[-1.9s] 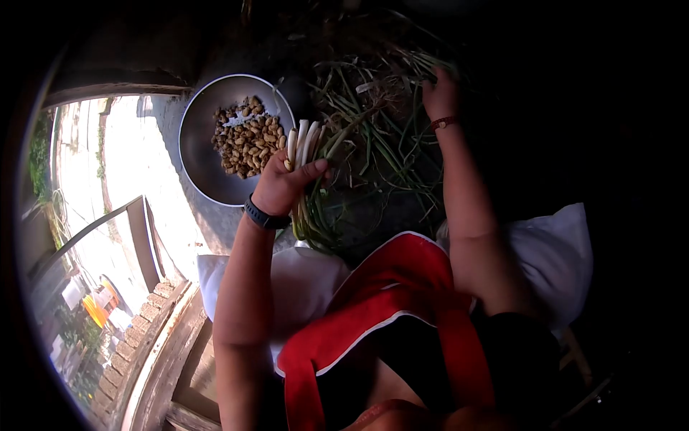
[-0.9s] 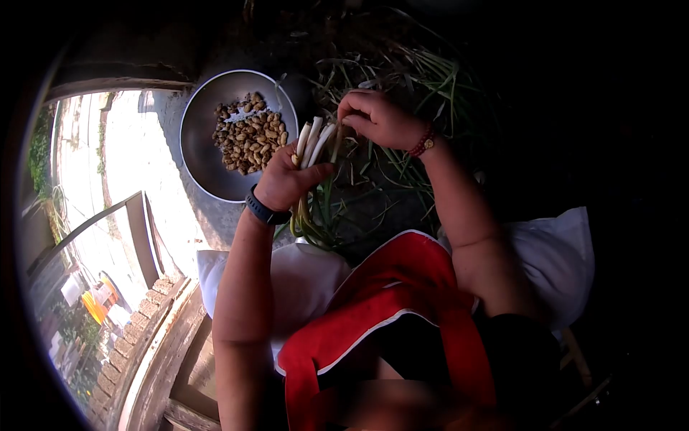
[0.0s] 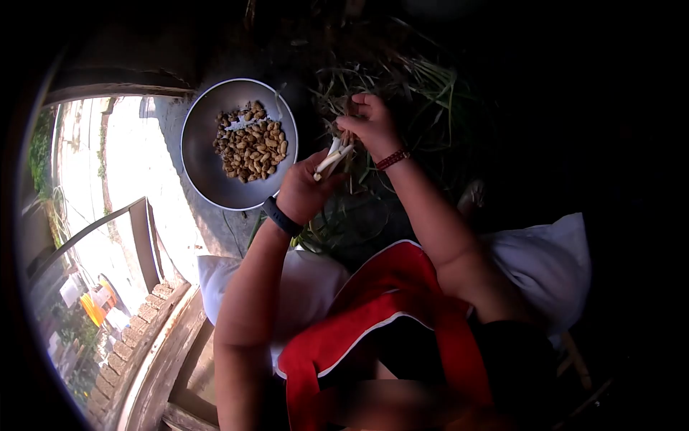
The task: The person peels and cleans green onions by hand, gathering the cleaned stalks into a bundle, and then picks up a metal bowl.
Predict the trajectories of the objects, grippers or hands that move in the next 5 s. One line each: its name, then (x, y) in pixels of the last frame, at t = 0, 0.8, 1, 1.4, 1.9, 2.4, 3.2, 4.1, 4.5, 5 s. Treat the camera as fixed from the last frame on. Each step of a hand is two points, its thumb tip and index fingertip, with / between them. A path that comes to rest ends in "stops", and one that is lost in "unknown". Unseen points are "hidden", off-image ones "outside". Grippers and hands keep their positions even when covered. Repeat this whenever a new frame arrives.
bundle of peeled green onions: (326, 181) (315, 178) (294, 181) (283, 178) (289, 178) (297, 186) (292, 174) (297, 179) (303, 177) (303, 177)
thin green onion: (348, 138) (321, 130) (320, 138) (298, 130) (310, 141) (338, 150) (309, 135) (320, 138) (327, 143) (329, 141)
left hand: (343, 179)/(341, 156) (333, 166)/(325, 148) (315, 167)/(312, 159) (300, 149)/(303, 147) (307, 153)/(305, 148) (320, 176)/(319, 169) (308, 156)/(310, 149) (313, 156)/(314, 161) (319, 157)/(320, 160) (320, 158)/(321, 163)
right hand: (342, 115)/(352, 101) (324, 115)/(319, 104) (379, 93)/(375, 86) (324, 142)/(323, 135) (320, 148)/(323, 145) (421, 77)/(423, 77) (307, 135)/(306, 137) (382, 81)/(375, 83) (334, 118)/(333, 113) (363, 96)/(359, 94)

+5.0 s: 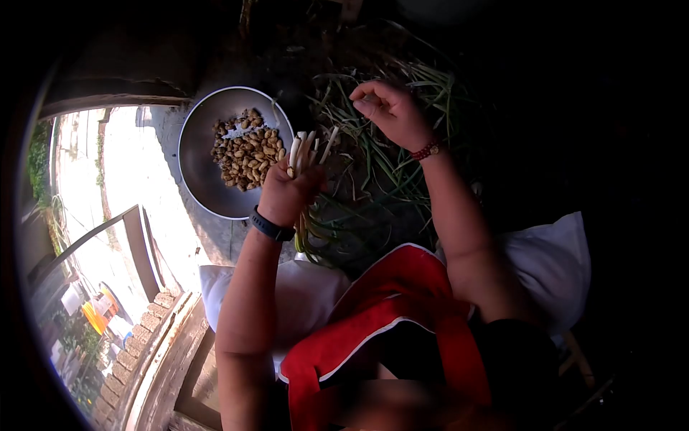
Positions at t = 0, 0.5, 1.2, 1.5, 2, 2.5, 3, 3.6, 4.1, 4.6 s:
bundle of peeled green onions: (303, 189) (285, 183) (288, 187) (295, 187) (297, 184) (305, 187) (278, 181) (291, 184) stops
green onion with roots: hidden hidden hidden (401, 142) (314, 135) (333, 134) (322, 143) (323, 138) (317, 140) (317, 137)
left hand: (319, 168)/(320, 173) (296, 161)/(300, 167) (304, 162)/(300, 164) (312, 168)/(310, 167) (317, 169)/(315, 156) (327, 172)/(323, 163) (292, 151)/(282, 146) (312, 163)/(294, 141) (310, 162)/(300, 157) (310, 164)/(302, 160)
right hand: (361, 104)/(357, 103) (336, 148)/(327, 142) (417, 120)/(428, 126) (384, 115)/(391, 122) (315, 144)/(316, 144) (352, 100)/(346, 102) (337, 109)/(342, 114) (328, 114)/(336, 118) (314, 138)/(310, 135) (322, 139)/(314, 142)

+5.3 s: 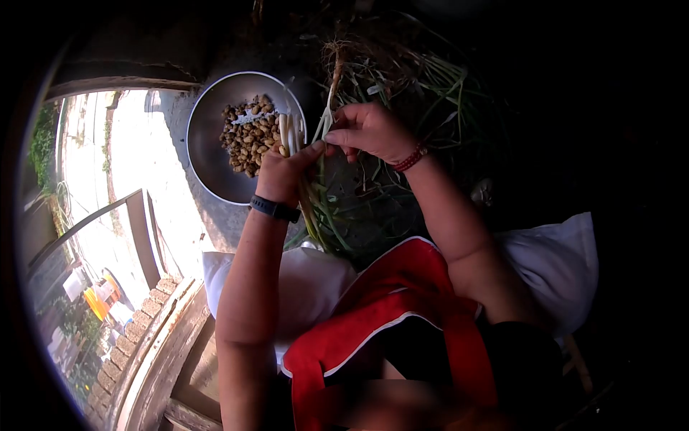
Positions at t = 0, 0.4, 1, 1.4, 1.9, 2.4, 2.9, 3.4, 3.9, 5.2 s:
bundle of peeled green onions: (297, 170) (300, 171) (303, 172) (304, 174) (310, 179) (301, 173) (317, 170) (308, 137) (328, 142) (367, 103)
green onion with roots: (327, 116) (329, 121) (331, 125) (346, 129) (359, 138) (351, 133) (347, 145) hidden hidden hidden
handful of unpeeled green onions: hidden hidden hidden hidden hidden hidden hidden (462, 91) (439, 94) (422, 91)
left hand: (318, 144)/(318, 140) (325, 151)/(320, 140) (330, 153)/(321, 137) (330, 161)/(322, 142) (334, 172)/(328, 158) (324, 163)/(319, 155) (336, 154)/(336, 151) (333, 116)/(322, 111) (341, 125)/(342, 128) (381, 82)/(372, 84)
right hand: (333, 133)/(335, 137) (333, 135)/(335, 140) (339, 131)/(344, 129) (396, 77)/(401, 80) (440, 69)/(445, 74) (379, 113)/(372, 106) (368, 144)/(366, 139) (420, 57)/(412, 39) (424, 87)/(425, 81) (426, 100)/(417, 100)

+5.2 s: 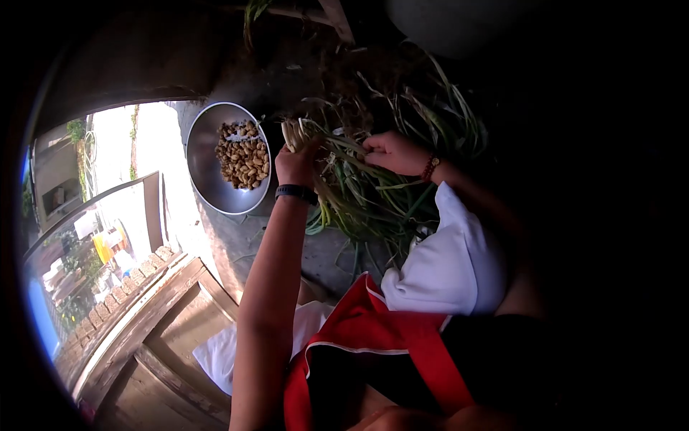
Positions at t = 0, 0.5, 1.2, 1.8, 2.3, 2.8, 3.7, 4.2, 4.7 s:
bundle of peeled green onions: (306, 159) (329, 166) (325, 175) (302, 175) (289, 178) (326, 161) (334, 172) (320, 194) (316, 182)
handful of unpeeled green onions: (361, 151) (359, 156) (349, 159) (361, 170) (463, 125) (457, 107) stops
green onion with roots: hidden hidden hidden hidden hidden hidden (356, 137) (338, 155) (338, 159)
left hand: (322, 139)/(317, 138) (349, 156)/(343, 151) (340, 161)/(338, 158) (311, 159)/(309, 151) (296, 160)/(287, 163) (337, 145)/(330, 142) (343, 164)/(338, 153) (333, 189)/(333, 179) (330, 164)/(330, 163)
right hand: (365, 161)/(360, 157) (367, 162)/(365, 161) (357, 161)/(353, 163) (373, 172)/(370, 172) (469, 141)/(465, 138) (356, 190)/(360, 175) (363, 99)/(371, 99) (352, 116)/(339, 100) (350, 150)/(340, 143)

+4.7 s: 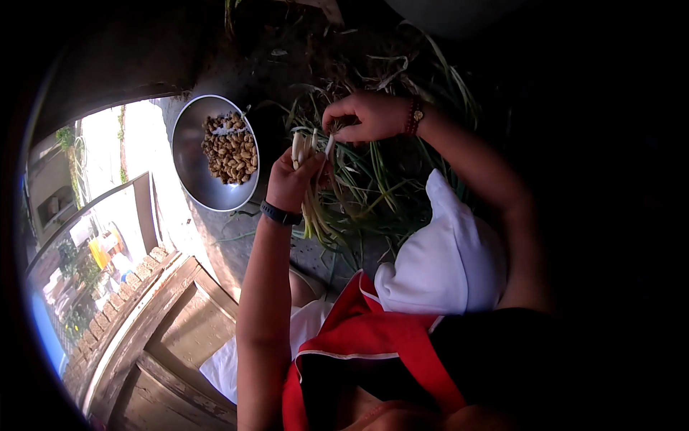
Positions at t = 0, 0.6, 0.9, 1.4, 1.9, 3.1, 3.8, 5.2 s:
bundle of peeled green onions: (307, 176) (295, 184) (316, 194) (332, 190) (342, 191) (321, 220) (327, 194) (310, 203)
green onion with roots: (329, 149) (342, 152) (344, 141) (339, 146) (338, 142) (344, 162) (338, 155) (336, 171)
left hand: (320, 155)/(321, 153) (317, 163)/(310, 163) (335, 183)/(331, 185) (350, 177)/(345, 176) (359, 181)/(351, 175) (339, 217)/(335, 208) (344, 179)/(343, 176) (323, 191)/(325, 195)
right hand: (342, 138)/(331, 132) (354, 117)/(357, 112) (358, 102)/(356, 94) (362, 174)/(366, 164) (361, 177)/(362, 177) (374, 123)/(390, 124) (350, 133)/(344, 137) (357, 160)/(343, 151)

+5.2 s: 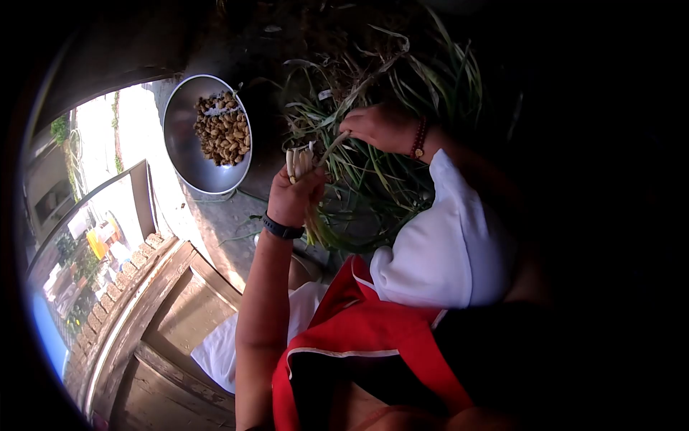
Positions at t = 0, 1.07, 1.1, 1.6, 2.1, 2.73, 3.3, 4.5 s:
bundle of peeled green onions: (304, 183) (285, 191) (285, 191) (300, 189) (334, 166) (269, 178) (341, 171) (306, 178)
green onion with roots: (332, 149) (276, 145) (276, 145) (295, 140) hidden hidden hidden hidden
thick green onion: hidden hidden hidden (369, 116) (352, 122) (394, 122) (359, 130) (312, 138)
left hand: (318, 170)/(320, 174) (294, 171)/(296, 169) (294, 171)/(296, 169) (313, 170)/(314, 170) (356, 152)/(352, 145) (279, 151)/(275, 151) (364, 165)/(359, 158) (322, 166)/(320, 162)
right hand: (354, 138)/(339, 128) (394, 97)/(401, 91) (392, 99)/(399, 93) (378, 100)/(381, 96) (363, 109)/(359, 108) (383, 101)/(373, 99) (373, 79)/(366, 83) (345, 131)/(353, 124)

